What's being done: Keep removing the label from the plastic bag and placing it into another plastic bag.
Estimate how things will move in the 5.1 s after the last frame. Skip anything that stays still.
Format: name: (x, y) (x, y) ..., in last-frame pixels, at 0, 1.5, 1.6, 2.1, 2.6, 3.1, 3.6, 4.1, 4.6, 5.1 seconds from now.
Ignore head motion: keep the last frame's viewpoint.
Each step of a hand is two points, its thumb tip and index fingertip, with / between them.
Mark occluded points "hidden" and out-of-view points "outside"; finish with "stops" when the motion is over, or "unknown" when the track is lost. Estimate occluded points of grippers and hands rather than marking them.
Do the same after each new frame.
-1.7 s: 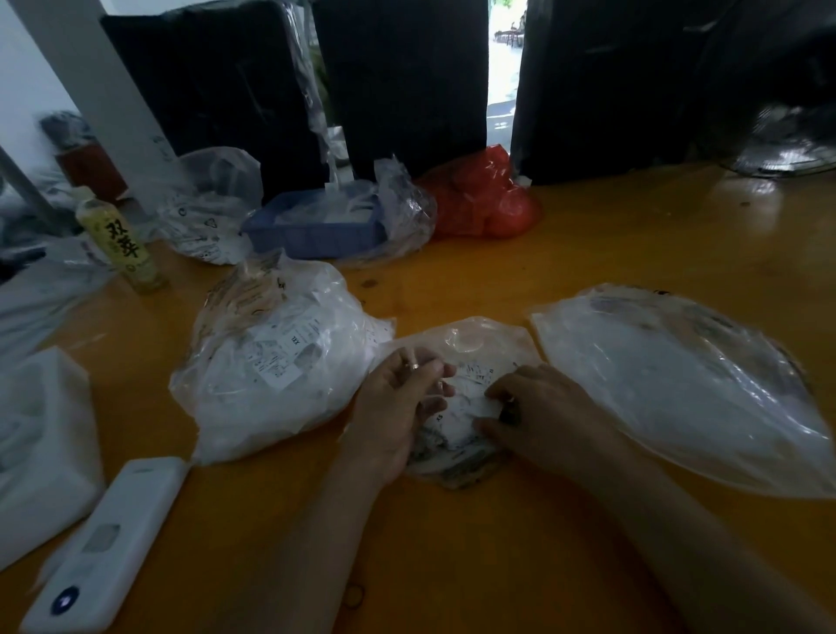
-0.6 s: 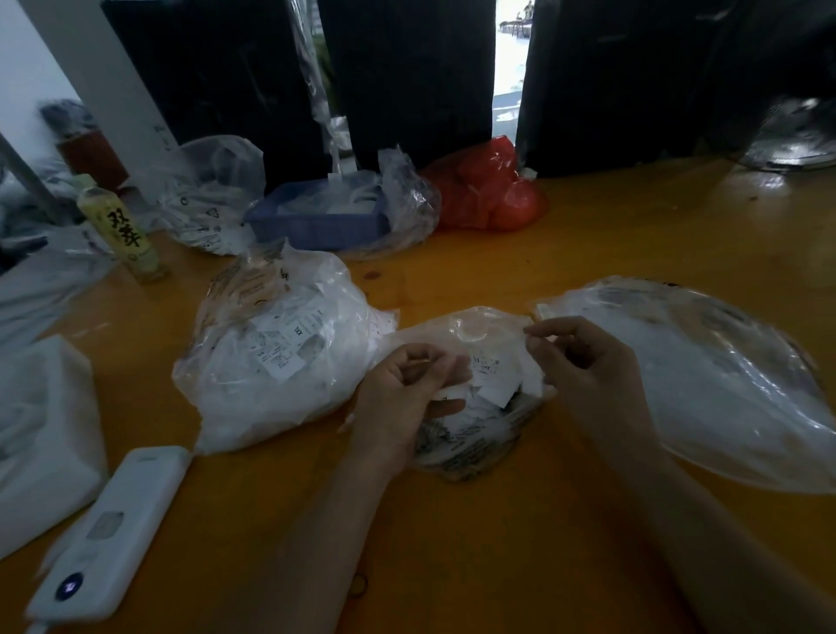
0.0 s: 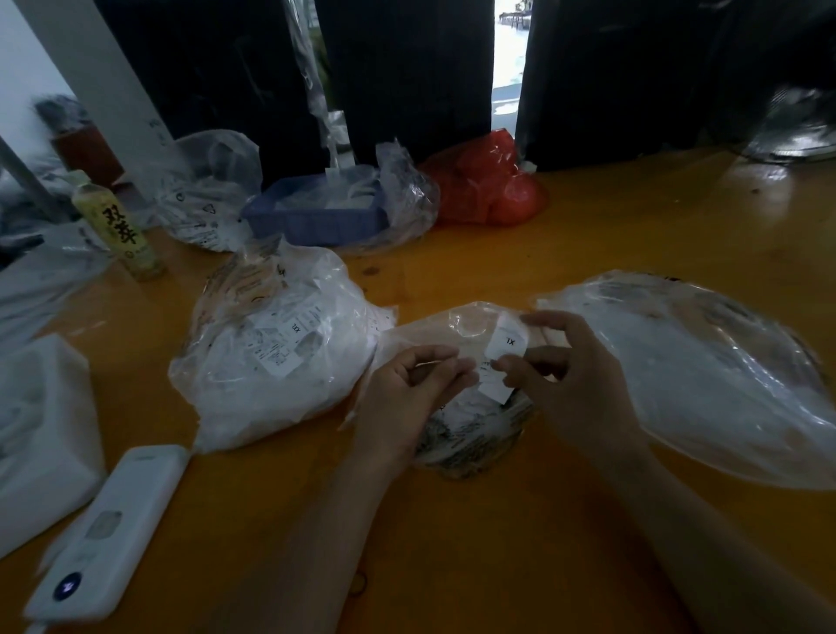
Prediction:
white printed label: (507, 340) (517, 350) (521, 349) (541, 338) (525, 348) (519, 355) (518, 353) (493, 376) (494, 363) (483, 371)
small clear plastic pouch: (460, 366) (470, 372) (473, 373) (471, 369) (473, 370) (474, 368) (476, 368) (478, 379) (490, 369) (481, 373)
left hand: (456, 357)/(454, 348) (474, 374)/(482, 360) (475, 376)/(485, 360) (470, 370)/(481, 361) (471, 375)/(476, 359) (486, 374)/(476, 364) (482, 382)/(479, 361) (476, 377)/(478, 362) (475, 373)/(481, 357) (477, 365)/(481, 342)
right hand: (497, 361)/(519, 324) (519, 353)/(516, 345) (525, 352)/(518, 336) (529, 337)/(521, 330) (514, 353)/(507, 337) (514, 359)/(504, 343) (516, 356)/(508, 341) (508, 369)/(493, 341) (500, 364)/(509, 336) (497, 364)/(497, 348)

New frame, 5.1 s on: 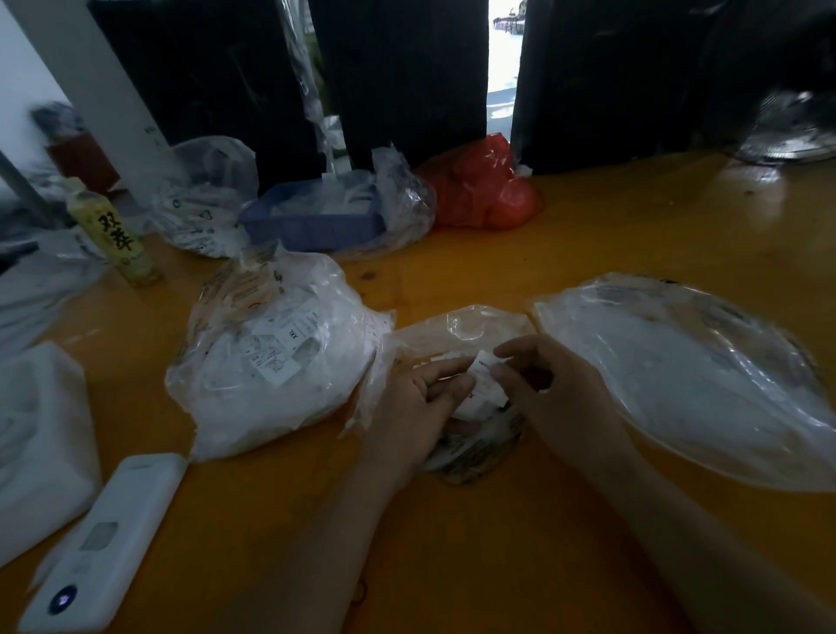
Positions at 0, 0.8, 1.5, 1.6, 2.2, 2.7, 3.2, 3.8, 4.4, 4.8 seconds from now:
white printed label: (482, 375) (484, 373) (270, 331) (273, 331) (288, 330) (302, 330) stops
small clear plastic pouch: (479, 378) (484, 373) (270, 331) (273, 331) (288, 330) (302, 330) stops
small clear plastic pouch: hidden hidden hidden hidden (618, 313) (492, 367) (480, 378) (470, 362) (431, 359) (441, 366)
left hand: (475, 370)/(479, 347) (475, 377)/(475, 350) (259, 343)/(261, 330) (268, 343)/(271, 333) (276, 319)/(288, 288) (469, 352)/(478, 345) (470, 371)/(478, 370) (473, 365)/(466, 349) (440, 352)/(437, 349) (439, 367)/(443, 359)
right hand: (496, 369)/(496, 353) (502, 365)/(506, 349) (629, 364)/(625, 322) (627, 364)/(622, 348) (611, 310)/(599, 311) (511, 370)/(518, 331) (494, 371)/(489, 375) (496, 352)/(485, 372) (478, 388)/(488, 373) (507, 372)/(498, 355)

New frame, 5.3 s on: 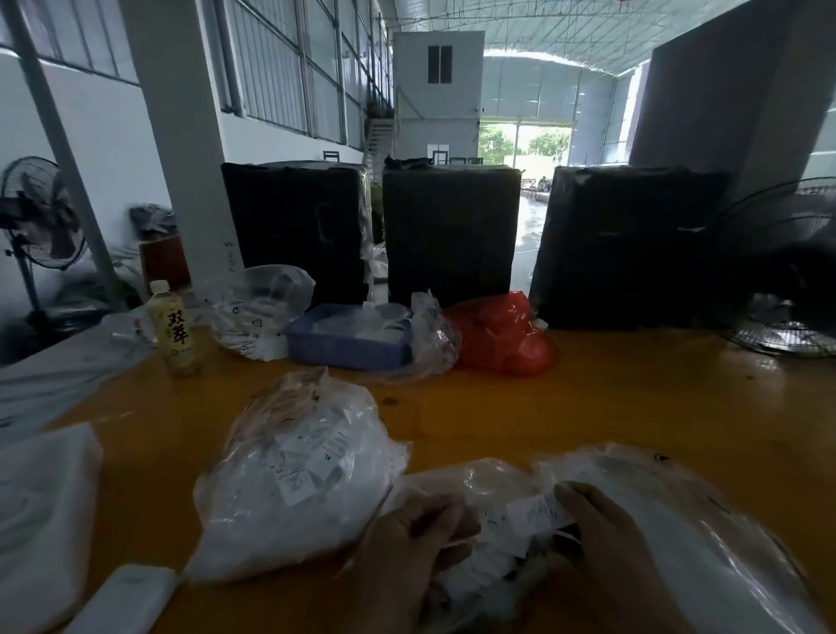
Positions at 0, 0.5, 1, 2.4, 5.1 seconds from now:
white printed label: (537, 514) (539, 538) (534, 506) (517, 528) hidden
small clear plastic pouch: (461, 512) (465, 519) (477, 523) (492, 529) hidden
left hand: (465, 510)/(465, 499) (461, 512)/(467, 509) (477, 521)/(480, 506) (492, 527)/(492, 514) (318, 446)/(314, 434)
right hand: (557, 487)/(546, 500) (542, 498)/(532, 494) (534, 506)/(533, 494) (526, 520)/(522, 506) unknown

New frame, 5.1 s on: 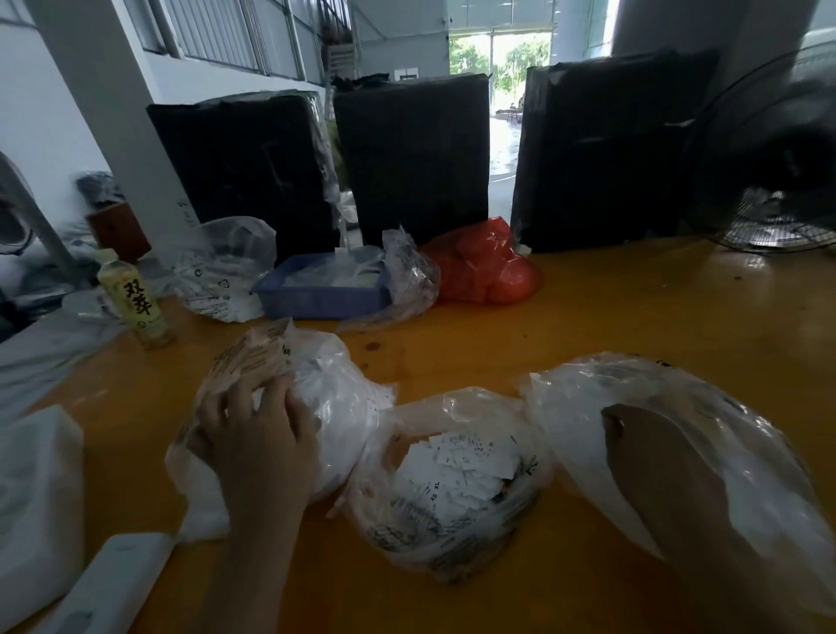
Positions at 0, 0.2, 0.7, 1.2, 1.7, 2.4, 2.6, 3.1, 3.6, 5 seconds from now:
white printed label: hidden hidden hidden hidden hidden hidden hidden (525, 431) (509, 434) (455, 484)
small clear plastic pouch: hidden hidden (483, 455) (481, 452) (451, 449) (449, 446) (442, 444) (451, 447) (465, 455) (457, 476)
left hand: (289, 399)/(285, 388) (343, 394)/(351, 382) (473, 438)/(482, 423) (470, 449)/(478, 434) (448, 443)/(442, 433) (442, 437)/(447, 429) (441, 437)/(447, 428) (448, 436)/(450, 431) (467, 448)/(466, 436) (458, 443)/(462, 430)

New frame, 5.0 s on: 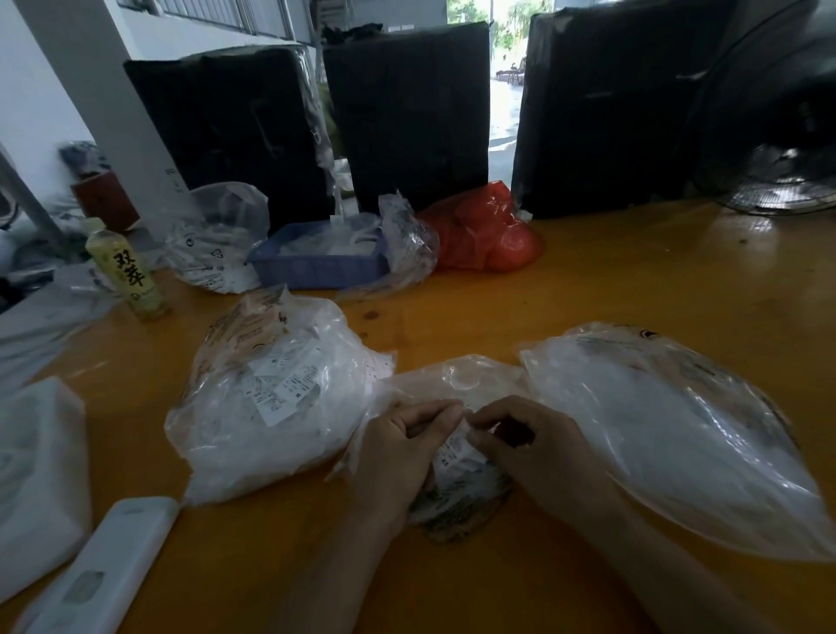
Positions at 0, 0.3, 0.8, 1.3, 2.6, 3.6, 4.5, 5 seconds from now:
white printed label: (456, 446) (465, 410) hidden hidden (298, 403) stops
white printed label: hidden hidden hidden hidden hidden (519, 405) (500, 420) (479, 436)
small clear plastic pouch: (457, 438) (465, 410) hidden hidden (298, 403) stops
small clear plastic pouch: hidden hidden hidden hidden (440, 410) (453, 412) (476, 426) (479, 436)
left hand: (458, 405)/(462, 393) (459, 405)/(455, 386) (294, 384)/(290, 375) (299, 373)/(312, 341) (446, 403)/(445, 400) (444, 402)/(451, 397) (470, 422)/(478, 418) (466, 417)/(475, 406)
right hand: (470, 431)/(470, 421) (511, 397)/(512, 389) (637, 399)/(616, 386) (592, 363)/(587, 361) (487, 422)/(487, 410) (521, 395)/(530, 373) (506, 410)/(493, 396) (494, 417)/(495, 410)

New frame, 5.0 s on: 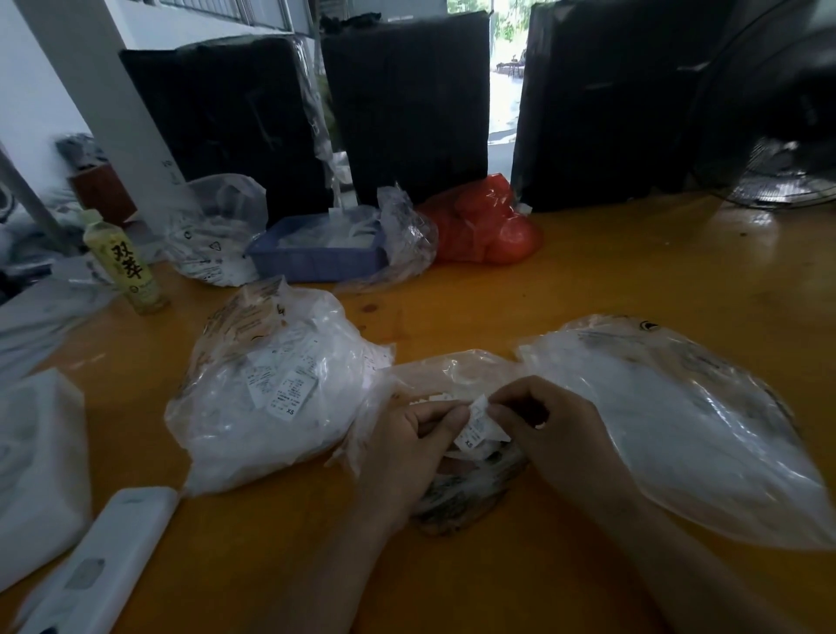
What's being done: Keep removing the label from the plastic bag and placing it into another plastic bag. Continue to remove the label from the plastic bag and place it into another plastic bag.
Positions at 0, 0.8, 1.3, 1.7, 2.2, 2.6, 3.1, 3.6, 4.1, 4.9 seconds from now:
white printed label: (477, 426) (327, 343) (307, 361) (290, 375) (269, 392) stops
white printed label: hidden hidden hidden hidden hidden hidden hidden hidden (504, 407) (485, 405)
small clear plastic pouch: (477, 426) (327, 343) (307, 361) (290, 375) (269, 392) stops
small clear plastic pouch: hidden hidden hidden hidden (510, 384) (489, 415) (471, 419) (448, 402) (450, 405) (441, 400)
left hand: (464, 407)/(472, 397) (320, 341)/(309, 316) (291, 361)/(302, 330) (267, 359)/(285, 324) (455, 390)/(468, 384) (471, 408)/(479, 407) (475, 414)/(474, 407) (444, 401)/(447, 389) (446, 403)/(440, 393) (439, 396)/(439, 394)
right hand: (492, 408)/(492, 400) (544, 380)/(543, 373) (632, 401)/(607, 379) (615, 373)/(614, 404) (544, 366)/(521, 395) (504, 398)/(491, 431) (483, 417)/(485, 434) (477, 431)/(479, 400) (488, 419)/(484, 385) (498, 404)/(493, 388)

